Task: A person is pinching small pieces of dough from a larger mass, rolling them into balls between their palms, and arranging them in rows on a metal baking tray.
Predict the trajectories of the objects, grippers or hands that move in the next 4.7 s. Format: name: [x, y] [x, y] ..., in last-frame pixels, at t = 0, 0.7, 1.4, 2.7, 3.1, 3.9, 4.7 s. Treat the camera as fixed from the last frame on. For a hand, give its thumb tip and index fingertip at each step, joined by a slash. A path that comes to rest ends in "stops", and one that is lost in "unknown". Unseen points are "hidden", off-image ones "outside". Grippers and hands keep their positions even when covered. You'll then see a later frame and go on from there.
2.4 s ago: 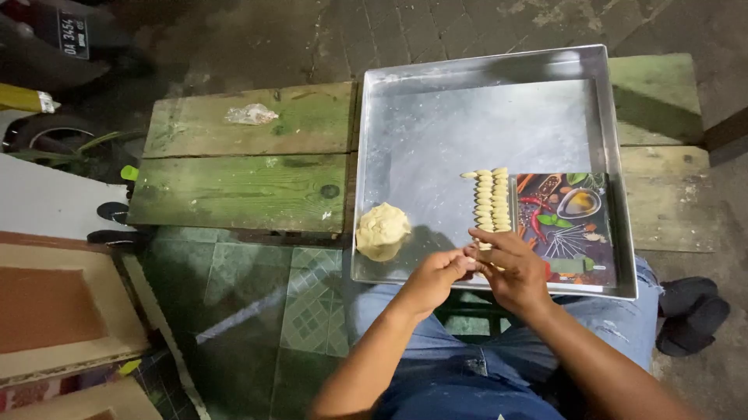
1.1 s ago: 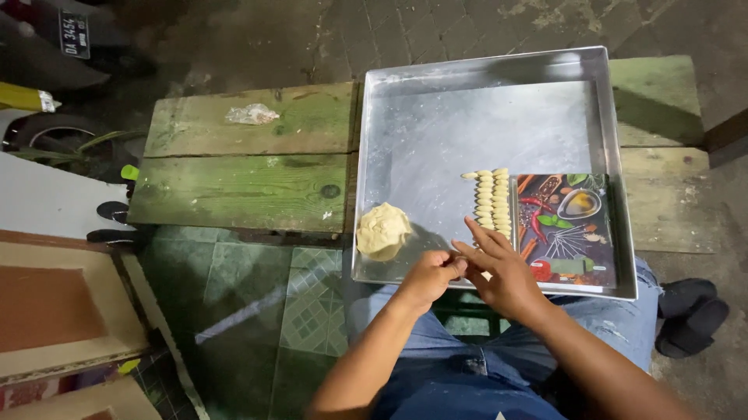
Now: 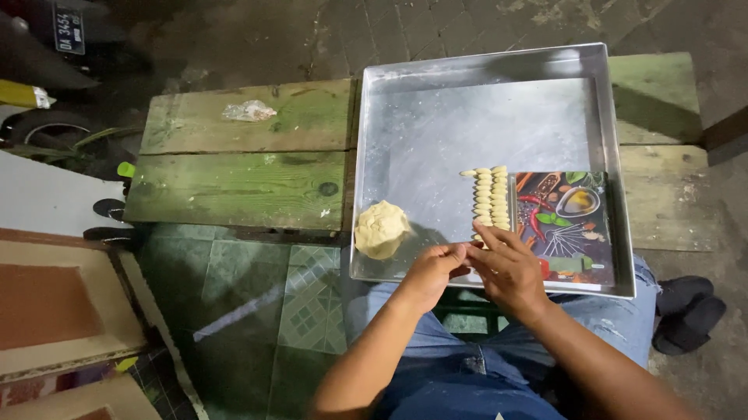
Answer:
left hand: [468, 243]/[479, 249] [471, 250]/[478, 254] [474, 258]/[481, 266] [403, 203]/[479, 191] [412, 202]/[489, 187] [447, 203]/[525, 206] [439, 211]/[514, 208]
right hand: [468, 255]/[464, 248] [468, 257]/[464, 251] [465, 271]/[467, 264] [427, 323]/[423, 231] [422, 356]/[413, 246] [425, 322]/[421, 211] [441, 285]/[451, 192]

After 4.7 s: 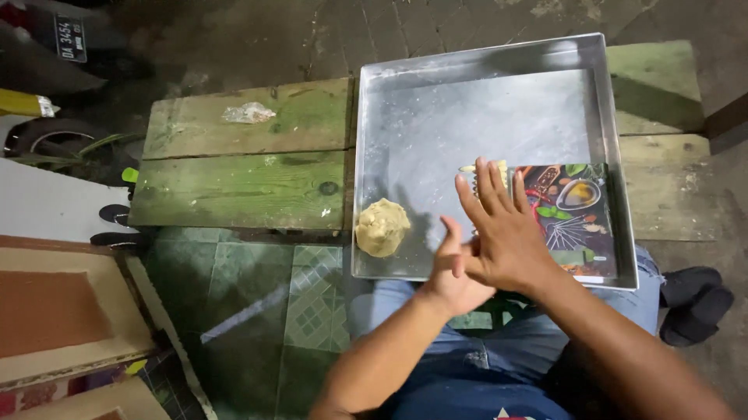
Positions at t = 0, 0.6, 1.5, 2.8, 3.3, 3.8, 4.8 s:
left hand: [436, 206]/[511, 202] [441, 209]/[517, 205] [446, 211]/[520, 206] [431, 196]/[501, 180] [431, 202]/[511, 184] stops
right hand: [440, 280]/[448, 188] [428, 312]/[433, 199] [443, 279]/[459, 175] [422, 354]/[407, 246] [421, 359]/[407, 251] [424, 364]/[403, 255] [419, 362]/[401, 248]

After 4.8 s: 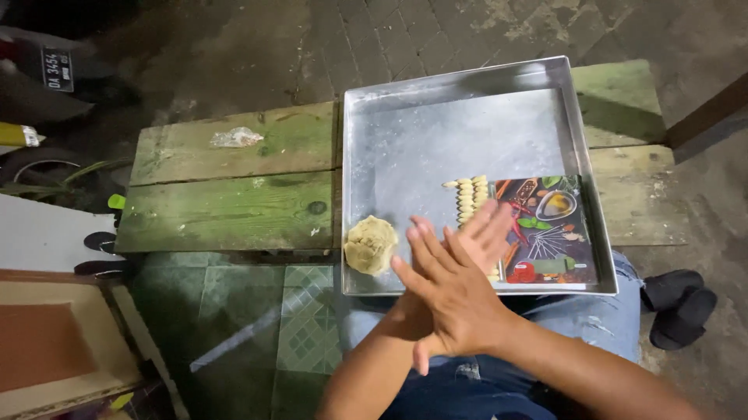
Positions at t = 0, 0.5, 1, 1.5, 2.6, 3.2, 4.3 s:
left hand: [415, 216]/[491, 198] [421, 219]/[495, 197] [417, 225]/[498, 199] [407, 221]/[482, 189] [428, 321]/[418, 221] [422, 224]/[509, 213] [433, 229]/[504, 207]
right hand: [410, 374]/[389, 261] [416, 370]/[396, 261] [415, 373]/[398, 264] [419, 380]/[397, 270] [432, 337]/[422, 229] [441, 292]/[452, 180] [432, 321]/[430, 210]

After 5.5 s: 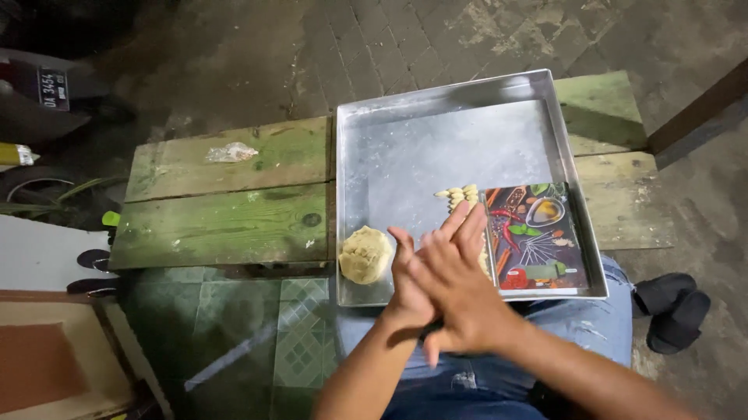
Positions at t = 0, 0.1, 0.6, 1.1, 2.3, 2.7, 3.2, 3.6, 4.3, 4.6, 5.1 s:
small dough piece: hidden hidden hidden hidden hidden hidden [458, 277] [449, 239] [438, 195] stops
left hand: [386, 225]/[468, 202] [399, 226]/[478, 213] [399, 235]/[481, 219] [439, 248]/[492, 213] [409, 243]/[437, 188] [397, 224]/[456, 200] [416, 239]/[437, 221] [396, 247]/[393, 231] [368, 258]/[356, 240] [388, 271]/[375, 230] [379, 268]/[378, 240]
right hand: [424, 364]/[406, 261] [434, 326]/[429, 221] [436, 311]/[439, 206] [471, 297]/[477, 180] [473, 275]/[451, 192] [444, 239]/[457, 177] [433, 276]/[430, 262] [447, 220]/[444, 217] [440, 193]/[437, 190] [387, 252]/[387, 243] [385, 257]/[383, 248]

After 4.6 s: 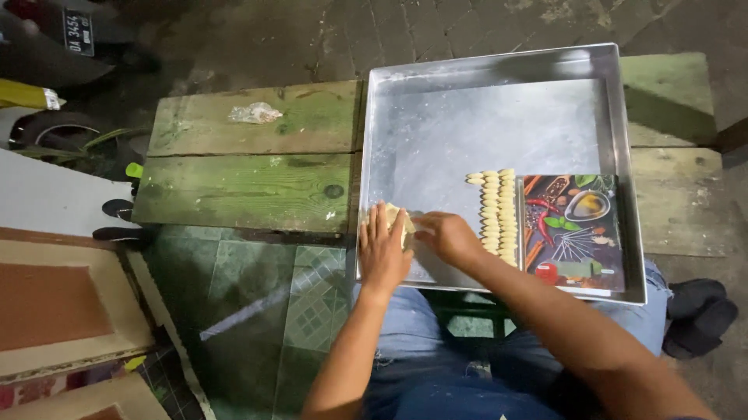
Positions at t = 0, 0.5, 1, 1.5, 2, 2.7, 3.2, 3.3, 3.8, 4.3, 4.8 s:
small dough piece: hidden hidden hidden hidden hidden [414, 246] [457, 230] [457, 236] [450, 242] [458, 238] [464, 240]
left hand: [411, 255]/[403, 211] [402, 250]/[404, 221] [404, 245]/[406, 225] [406, 241]/[408, 223] [402, 244]/[406, 225] [406, 242]/[406, 223] [451, 249]/[441, 220] [459, 247]/[450, 222] [448, 240]/[443, 237] [464, 241]/[459, 235] [465, 241]/[453, 231]
right hand: [412, 235]/[413, 224] [409, 239]/[407, 229] [408, 241]/[413, 236] [413, 231]/[417, 227] [411, 236]/[412, 232] [408, 256]/[411, 250] [460, 230]/[459, 225] [459, 234]/[457, 232] [452, 245]/[454, 241] [457, 235]/[457, 230] [460, 242]/[459, 225]

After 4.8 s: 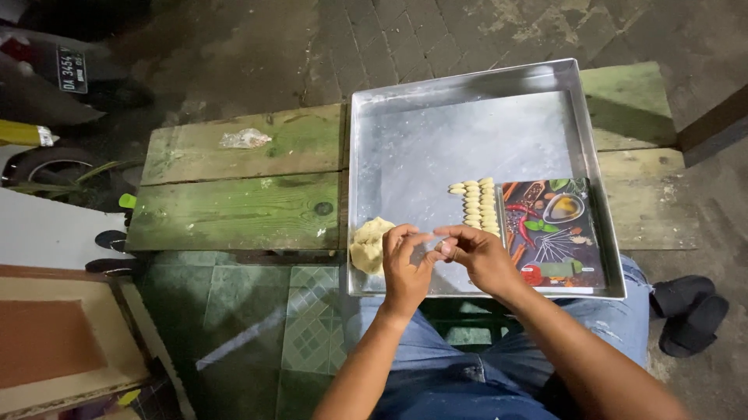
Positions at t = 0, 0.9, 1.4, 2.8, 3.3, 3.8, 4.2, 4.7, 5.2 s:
small dough piece: [445, 247] [511, 229] [543, 220] [459, 267] [455, 265] [467, 277] hidden hidden hidden
left hand: [445, 247]/[433, 238] [404, 250]/[388, 225] [409, 252]/[389, 219] [459, 257]/[463, 257] [455, 258]/[465, 258] [468, 272]/[469, 280] [469, 271]/[470, 279] [463, 261]/[468, 270] [452, 266]/[460, 268]
right hand: [442, 249]/[440, 233] [594, 203]/[597, 195] [540, 220]/[546, 208] [464, 274]/[462, 265] [460, 270]/[459, 266] [459, 285]/[462, 262] [457, 288]/[453, 275] [458, 275]/[459, 271] [457, 277]/[444, 258]

